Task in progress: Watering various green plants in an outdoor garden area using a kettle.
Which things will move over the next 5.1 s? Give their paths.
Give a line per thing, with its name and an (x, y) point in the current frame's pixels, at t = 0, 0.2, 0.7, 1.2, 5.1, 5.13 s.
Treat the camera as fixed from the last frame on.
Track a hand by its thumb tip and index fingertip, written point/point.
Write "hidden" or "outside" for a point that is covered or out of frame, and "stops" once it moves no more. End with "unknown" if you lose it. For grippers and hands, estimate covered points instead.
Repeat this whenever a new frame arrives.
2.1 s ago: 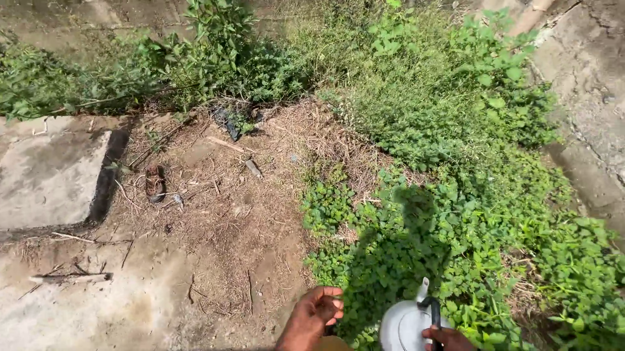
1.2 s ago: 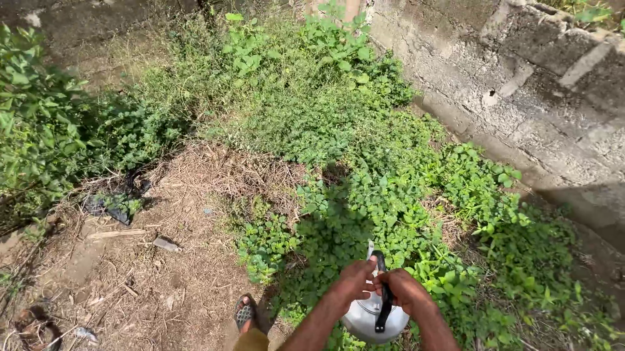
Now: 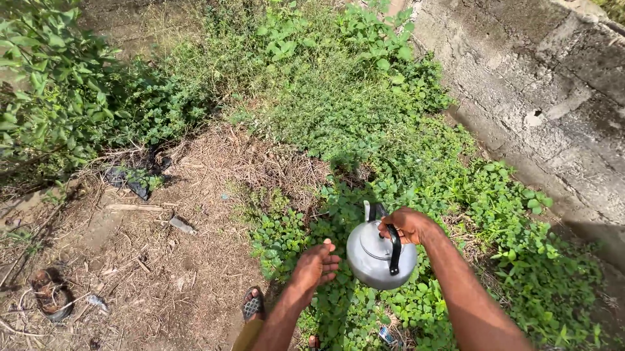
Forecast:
silver kettle with black handle: (382, 254) (376, 249) (366, 229) (359, 231) (314, 247) (309, 245)
left hand: (327, 246)/(334, 250) (318, 237)/(325, 241) (307, 229)/(315, 233) (286, 227)/(299, 231) (326, 220)/(328, 231) (320, 214)/(324, 224)
right hand: (383, 220)/(380, 229) (379, 216)/(376, 224) (369, 197)/(365, 205) (376, 196)/(371, 202) unknown

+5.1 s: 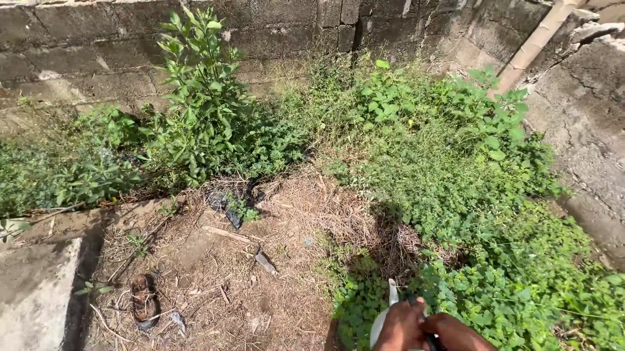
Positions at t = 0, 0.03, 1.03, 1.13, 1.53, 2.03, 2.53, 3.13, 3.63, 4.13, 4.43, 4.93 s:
silver kettle with black handle: (400, 331) (400, 330) (414, 315) (415, 313) (413, 307) (399, 301) (353, 259) (267, 220) (240, 183) (225, 149) (210, 133) (183, 116)
left hand: (419, 305)/(418, 317) (417, 298)/(417, 310) (423, 267)/(426, 283) (428, 267)/(430, 281) (423, 265)/(424, 277) (412, 260)/(417, 271) (373, 234)/(370, 239) (272, 183)/(270, 189) (239, 150)/(241, 156) (219, 115)/(221, 124) (204, 97)/(208, 106) (196, 92)/(199, 95)

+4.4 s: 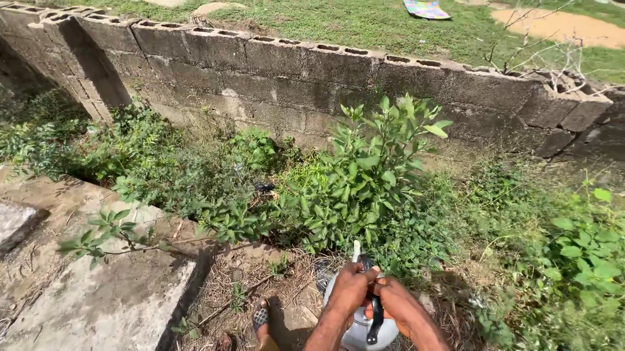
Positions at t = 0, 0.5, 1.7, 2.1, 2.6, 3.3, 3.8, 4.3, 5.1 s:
silver kettle with black handle: (361, 308) (332, 256) (339, 238) (368, 236) (376, 217) (376, 214) (379, 207) (380, 217) (384, 207)
left hand: (375, 268)/(372, 270) (360, 239)/(361, 239) (351, 218)/(355, 215) (376, 214)/(380, 217) (391, 183)/(394, 193) (383, 169)/(386, 174) (386, 167)/(391, 169) (375, 173)/(379, 172) (341, 166)/(346, 164)
right hand: (372, 282)/(365, 289) (352, 245)/(346, 252) (358, 233)/(352, 236) (381, 223)/(377, 230) (390, 192)/(385, 199) (384, 181)/(378, 186) (388, 180)/(381, 185) (391, 187)/(388, 195) (399, 172)/(394, 181)

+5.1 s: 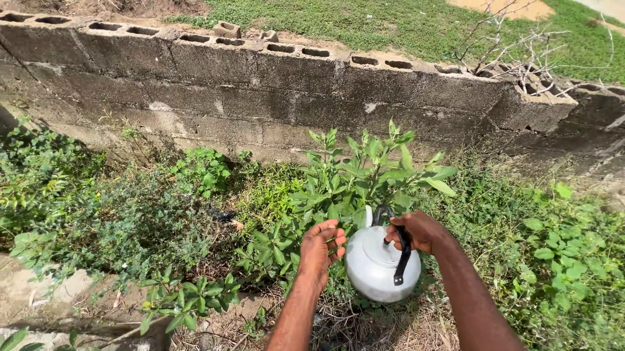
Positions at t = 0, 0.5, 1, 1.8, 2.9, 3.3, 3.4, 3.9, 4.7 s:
silver kettle with black handle: (383, 264) (394, 273) (401, 286) (400, 282) (389, 274) (378, 291) (375, 298) (362, 301) (353, 308)
left hand: (331, 230)/(335, 223) (328, 233)/(333, 226) (325, 239)/(329, 231) (323, 242)/(328, 236) (308, 253)/(312, 246) (339, 281)/(342, 273) (351, 280)/(355, 276) (359, 274)/(366, 281) (349, 271)/(355, 276)
right hand: (396, 220)/(391, 231) (418, 239)/(409, 248) (415, 249)/(409, 257) (412, 240)/(405, 248) (400, 246)/(394, 254) (386, 257)/(382, 265) (380, 260)/(376, 271) (367, 270)/(365, 280) (357, 270)/(353, 278)

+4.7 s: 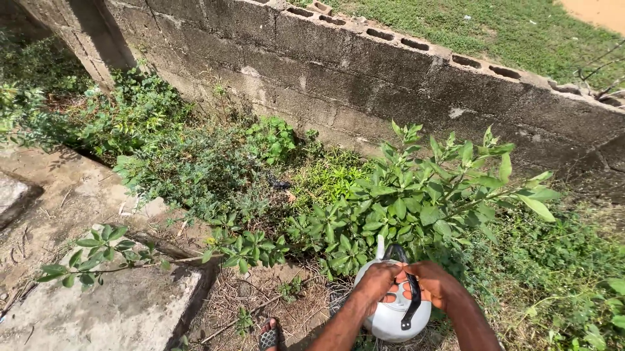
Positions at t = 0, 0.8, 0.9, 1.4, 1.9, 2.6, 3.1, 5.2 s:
silver kettle with black handle: (393, 300) (375, 286) (372, 284) (369, 275) (367, 275) (365, 275) (348, 269) hidden
left hand: (401, 264)/(403, 271) (393, 244)/(399, 256) (391, 241)/(397, 254) (390, 238)/(393, 249) (387, 233)/(388, 247) (383, 231)/(386, 245) (355, 231)/(355, 243) (124, 272)/(124, 272)
right hand: (405, 268)/(399, 275) (389, 250)/(379, 256) (387, 248)/(378, 255) (389, 243)/(380, 250) (384, 240)/(377, 246) (381, 237)/(377, 245) (355, 246)/(351, 253) unknown

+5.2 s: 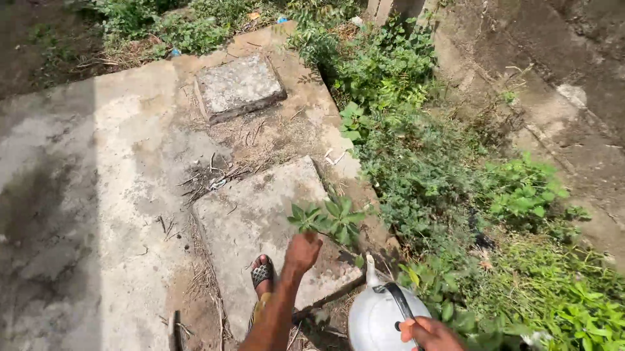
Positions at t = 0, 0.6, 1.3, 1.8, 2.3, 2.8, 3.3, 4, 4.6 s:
silver kettle with black handle: hidden (359, 292) (347, 269) (341, 270) (374, 304) (404, 333) outside outside outside
left hand: (323, 239)/(318, 235) (311, 236)/(301, 221) (304, 253)/(297, 244) (307, 247)/(303, 238) (277, 282)/(273, 272) (213, 280)/(210, 269) (379, 296)/(378, 289) (434, 327)/(437, 328) (451, 344)/(452, 346)

